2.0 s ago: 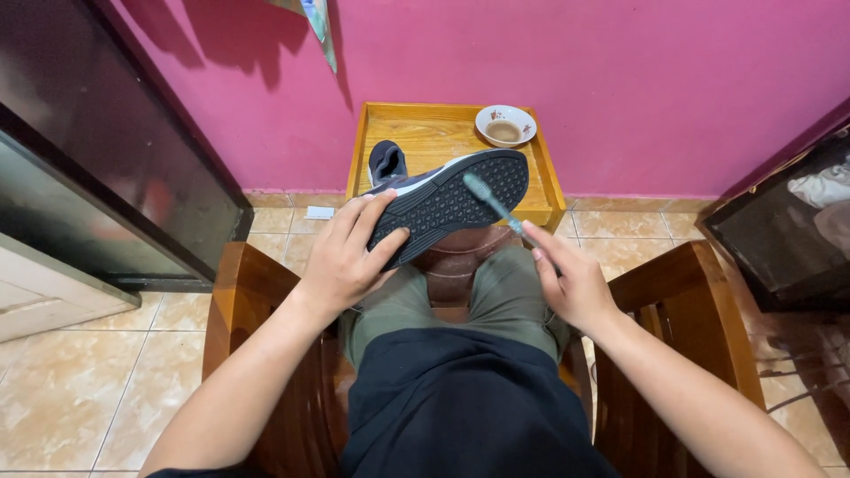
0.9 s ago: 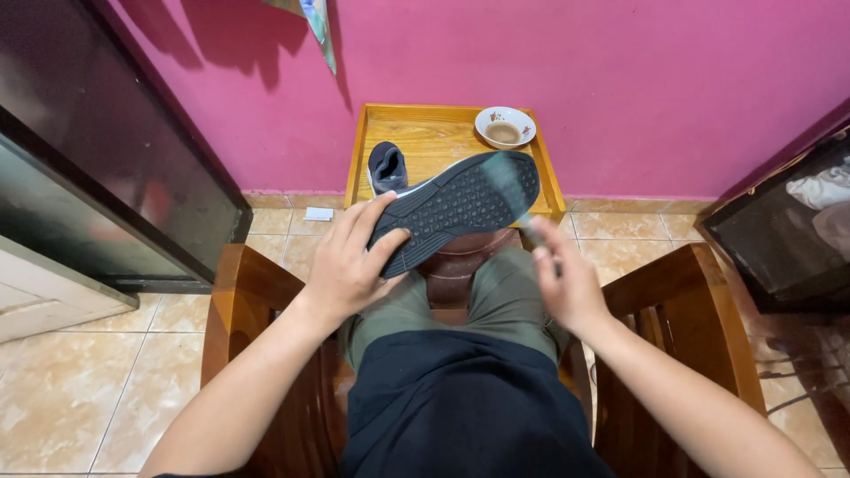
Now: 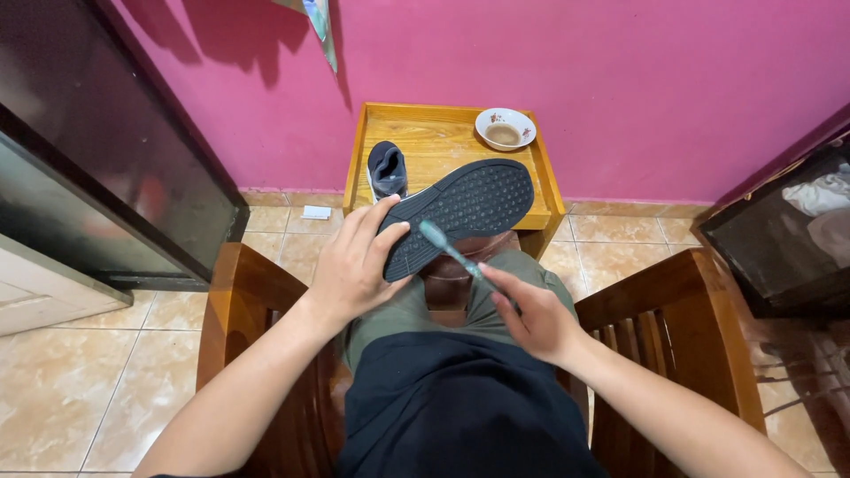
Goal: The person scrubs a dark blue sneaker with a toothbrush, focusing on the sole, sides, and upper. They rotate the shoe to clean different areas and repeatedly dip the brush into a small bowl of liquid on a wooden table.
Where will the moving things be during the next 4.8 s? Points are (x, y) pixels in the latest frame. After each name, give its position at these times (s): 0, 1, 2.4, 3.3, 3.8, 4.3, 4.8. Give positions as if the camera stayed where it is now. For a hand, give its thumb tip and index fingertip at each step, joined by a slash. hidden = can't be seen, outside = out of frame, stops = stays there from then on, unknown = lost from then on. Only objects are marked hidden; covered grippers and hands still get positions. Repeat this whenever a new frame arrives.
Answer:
dark blue sneaker: (454, 212) (439, 185) (447, 202) (449, 204) stops
teal toothbrush: (465, 262) (507, 231) (498, 237) (526, 223) (517, 227) (518, 231) (535, 213)
left hand: (417, 254)/(411, 221) (404, 242)/(382, 208) (403, 252)/(396, 227) stops
right hand: (500, 295)/(488, 263) (534, 263)/(532, 234) (531, 273)/(518, 247) (544, 261)/(539, 230) (540, 265)/(532, 234) (539, 263)/(534, 234) (543, 254)/(541, 225)

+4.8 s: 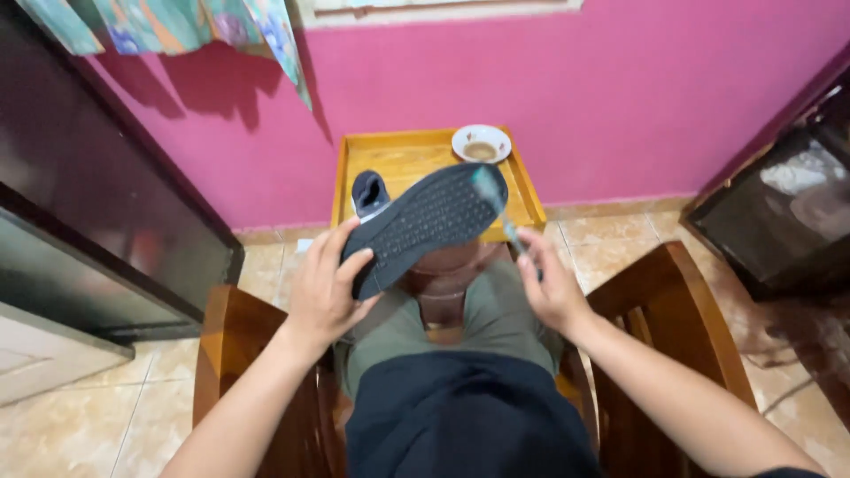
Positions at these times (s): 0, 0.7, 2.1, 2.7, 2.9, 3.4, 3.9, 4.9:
dark blue sneaker: (422, 223) (418, 226) (413, 226) (414, 229) (415, 231) (411, 226) (427, 228) (420, 268)
teal toothbrush: (506, 223) (482, 248) (491, 227) (444, 259) (502, 216) (472, 236) (448, 261) (479, 245)
left hand: (384, 274)/(371, 249) (386, 274)/(377, 248) (383, 270)/(375, 243) (389, 281)/(381, 256) (388, 278)/(376, 255) (386, 276)/(372, 259) (406, 269)/(383, 257) (388, 279)/(365, 263)
right hand: (518, 262)/(513, 234) (510, 272)/(501, 245) (510, 269)/(501, 240) (480, 293)/(460, 270) (514, 256)/(507, 231) (491, 277)/(481, 248) (481, 285)/(461, 260) (513, 277)/(499, 253)

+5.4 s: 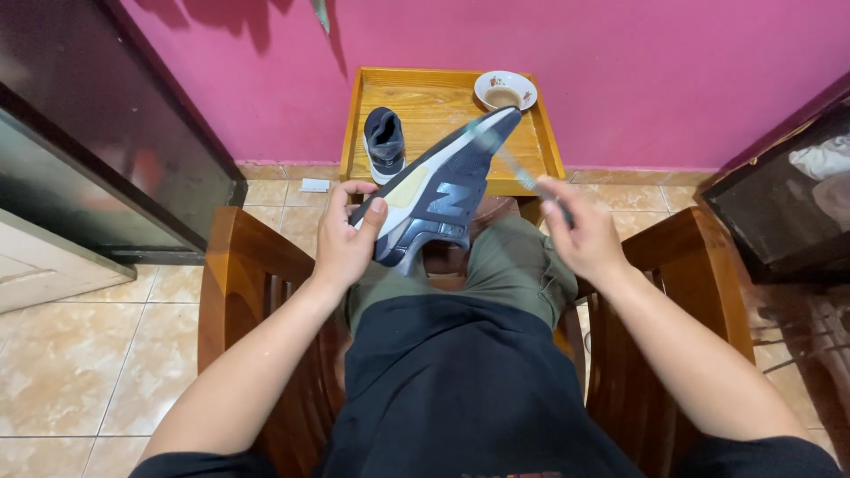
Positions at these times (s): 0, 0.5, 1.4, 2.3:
teal toothbrush: (522, 174) (519, 175) (498, 197) (531, 167)

